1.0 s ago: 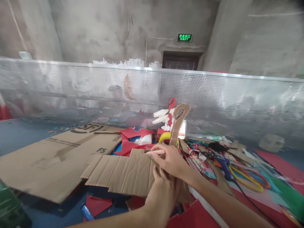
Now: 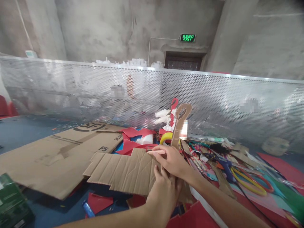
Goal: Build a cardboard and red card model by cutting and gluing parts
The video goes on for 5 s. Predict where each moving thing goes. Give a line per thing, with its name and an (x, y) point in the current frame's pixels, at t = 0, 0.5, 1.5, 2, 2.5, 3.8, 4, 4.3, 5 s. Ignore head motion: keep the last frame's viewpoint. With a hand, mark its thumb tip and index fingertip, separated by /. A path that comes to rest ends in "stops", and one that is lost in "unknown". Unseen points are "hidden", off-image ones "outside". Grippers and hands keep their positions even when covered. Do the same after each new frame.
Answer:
stepped brown cardboard piece: (134, 172) (134, 172) (134, 159) (149, 167) (206, 210) (230, 225) (228, 221) (225, 221) (225, 222)
pink pen: (157, 152) (157, 152) (189, 129) hidden hidden (211, 147) (215, 155) (209, 160) (208, 159)
left hand: (175, 190)/(181, 173) (175, 188)/(181, 172) (166, 169)/(177, 153) (182, 182)/(183, 154) (179, 161)/(180, 165) (210, 182)/(202, 171) (207, 181)/(199, 168) (202, 180)/(197, 167) (204, 181)/(198, 166)
right hand: (154, 153)/(150, 154) (155, 153)/(151, 155) (185, 132)/(182, 131) (198, 140)/(205, 140) (195, 155)/(196, 148) (213, 158)/(206, 157) (215, 156)/(204, 152) (208, 159)/(202, 158) (207, 160)/(202, 159)

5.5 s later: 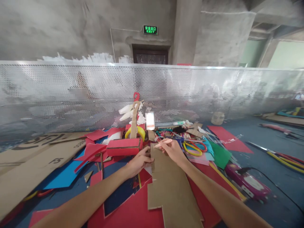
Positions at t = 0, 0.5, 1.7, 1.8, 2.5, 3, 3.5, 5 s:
stepped brown cardboard piece: (171, 186) (170, 186) (172, 183) (172, 183) (172, 183) (171, 181) (171, 179) (171, 177)
pink pen: (163, 143) (163, 143) (163, 145) (163, 145) (163, 147) (164, 146) (163, 147) (163, 152)
left hand: (156, 161)/(155, 151) (156, 161)/(156, 151) (156, 157)/(155, 149) stops
right hand: (161, 144)/(159, 145) (162, 144)/(160, 146) (161, 145)/(159, 146) (161, 146)/(159, 147) (161, 147)/(160, 150) (162, 146)/(161, 150) (161, 147)/(159, 150) (161, 151)/(160, 155)

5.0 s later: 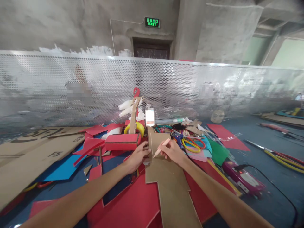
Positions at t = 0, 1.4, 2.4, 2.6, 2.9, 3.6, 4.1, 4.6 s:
stepped brown cardboard piece: (169, 172) (168, 171) (137, 128) (137, 122) (139, 128) (130, 132) (112, 126) (111, 127)
pink pen: (161, 148) (161, 150) (144, 163) (140, 166) (134, 164) stops
left hand: (154, 150)/(152, 145) (154, 150)/(152, 145) (106, 113)/(105, 110) (107, 120)/(104, 119) (113, 132)/(109, 132) (124, 147)/(130, 148) (115, 137)/(121, 137) (115, 138)/(121, 136)

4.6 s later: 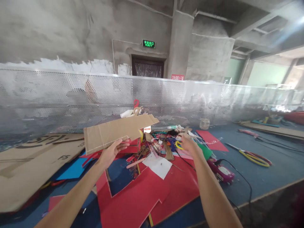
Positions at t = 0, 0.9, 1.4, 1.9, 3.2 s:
stepped brown cardboard piece: (119, 131) (117, 130) (110, 127) (120, 129) (121, 129)
scissors with yellow and red handles: (180, 145) (179, 143) (145, 155) (142, 157) (141, 158)
left hand: (123, 140)/(126, 139) (121, 139)/(125, 138) (115, 136)/(116, 138) (122, 139)/(125, 140) (123, 139)/(127, 140)
right hand: (181, 144)/(182, 141) (176, 145)/(171, 140) (140, 156)/(139, 156) (137, 157)/(135, 156) (137, 157)/(134, 158)

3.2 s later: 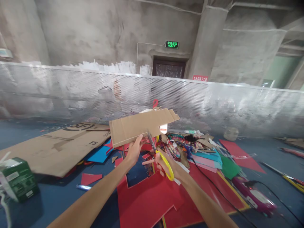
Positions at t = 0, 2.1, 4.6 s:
stepped brown cardboard piece: (142, 125) (145, 124) (130, 117)
left hand: (143, 135)/(146, 137) (145, 136)/(148, 139) (137, 132)/(135, 127)

